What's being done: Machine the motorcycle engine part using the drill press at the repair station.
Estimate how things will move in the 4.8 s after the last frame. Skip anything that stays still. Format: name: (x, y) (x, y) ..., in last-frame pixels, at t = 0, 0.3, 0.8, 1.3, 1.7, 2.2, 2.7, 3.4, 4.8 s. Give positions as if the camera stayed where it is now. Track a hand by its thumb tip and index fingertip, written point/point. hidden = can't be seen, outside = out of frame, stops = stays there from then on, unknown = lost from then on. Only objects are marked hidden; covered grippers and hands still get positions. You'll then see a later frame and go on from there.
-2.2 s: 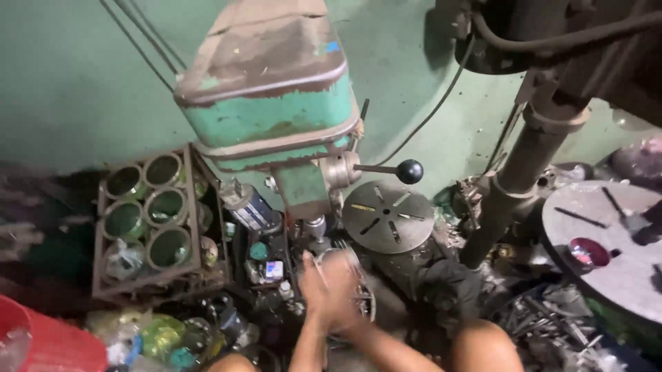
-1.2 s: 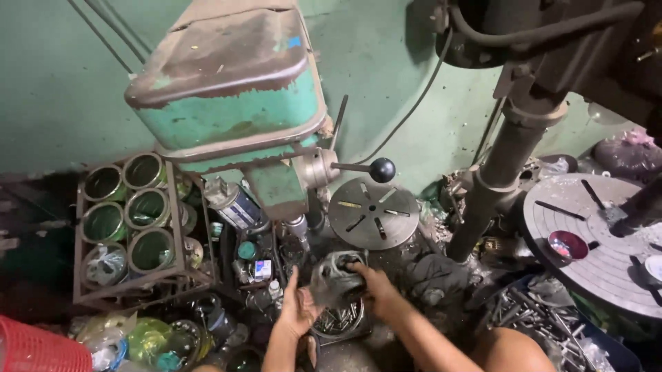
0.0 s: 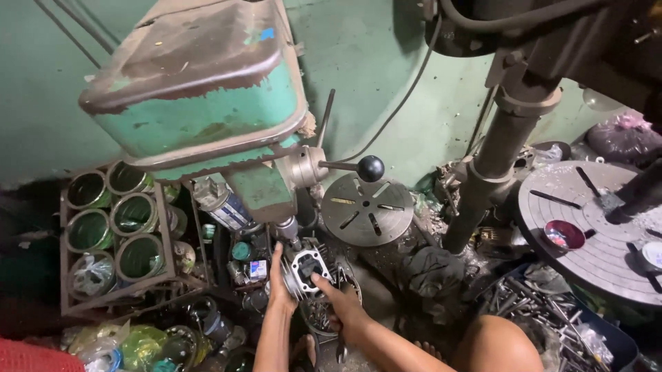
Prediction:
steel pipe tool: (342, 344) (342, 344) (342, 344) (371, 287) (353, 259) (306, 310) (312, 292) (328, 231) (348, 270)
left hand: (280, 246)/(300, 247) (280, 246)/(300, 247) (277, 245)/(299, 244) (278, 243)/(295, 245) (276, 243)/(292, 241) (277, 243)/(288, 259) (272, 244)/(283, 245) (275, 240)/(290, 241) (275, 238)/(299, 238)
right hand: (314, 274)/(323, 287) (314, 277)/(323, 286) (313, 273)/(325, 286) (348, 262)/(342, 269) (356, 244)/(343, 255) (285, 306)/(285, 286) (299, 286)/(293, 277) (346, 206)/(332, 217) (334, 244)/(320, 255)

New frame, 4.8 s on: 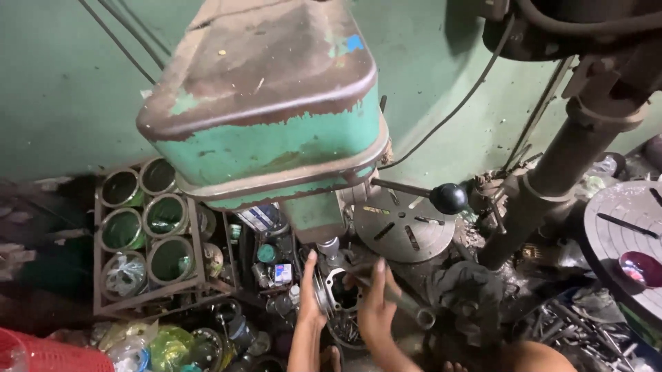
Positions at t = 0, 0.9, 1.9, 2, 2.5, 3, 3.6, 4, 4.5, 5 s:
left hand: (314, 254)/(337, 254) (266, 247)/(263, 246) (345, 238)/(331, 233) (345, 237)/(329, 235) (343, 237)/(335, 234) (343, 239)/(332, 232) (343, 240)/(337, 241) stops
right hand: (379, 266)/(362, 276) (344, 287)/(345, 270) (346, 288)/(356, 270) (345, 290)/(353, 272) (344, 288)/(367, 268) (346, 288)/(351, 271) (348, 286)/(365, 265) (353, 278)/(360, 263) (351, 280)/(349, 273) (351, 281)/(365, 265)

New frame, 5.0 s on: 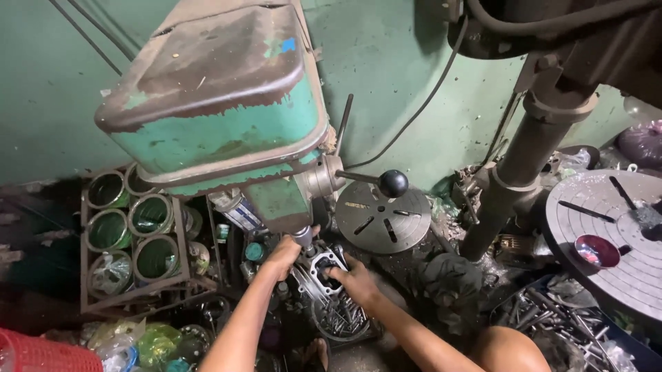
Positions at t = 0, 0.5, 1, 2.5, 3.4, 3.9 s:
left hand: (319, 227)/(315, 231) (320, 226)/(314, 229) (321, 229)/(316, 233) (321, 228)/(315, 232) (312, 233)/(315, 250) (308, 239)/(313, 252)
right hand: (327, 269)/(344, 255) (327, 270)/(345, 253) (326, 271)/(344, 254) (323, 274)/(336, 262) (339, 254)/(340, 257) (339, 251)/(350, 257)

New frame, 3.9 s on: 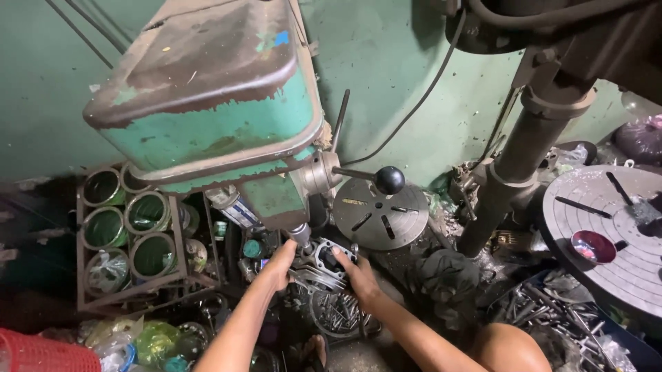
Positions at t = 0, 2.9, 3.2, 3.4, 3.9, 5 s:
finned aluminium engine cylinder head: (324, 265) hidden (354, 259) (364, 273) (354, 268) (340, 275)
left hand: (305, 237)/(310, 249) (643, 268)/(641, 255) (588, 282)/(595, 261) (485, 288)/(484, 273) (319, 278)/(333, 266) (316, 233)/(319, 244)

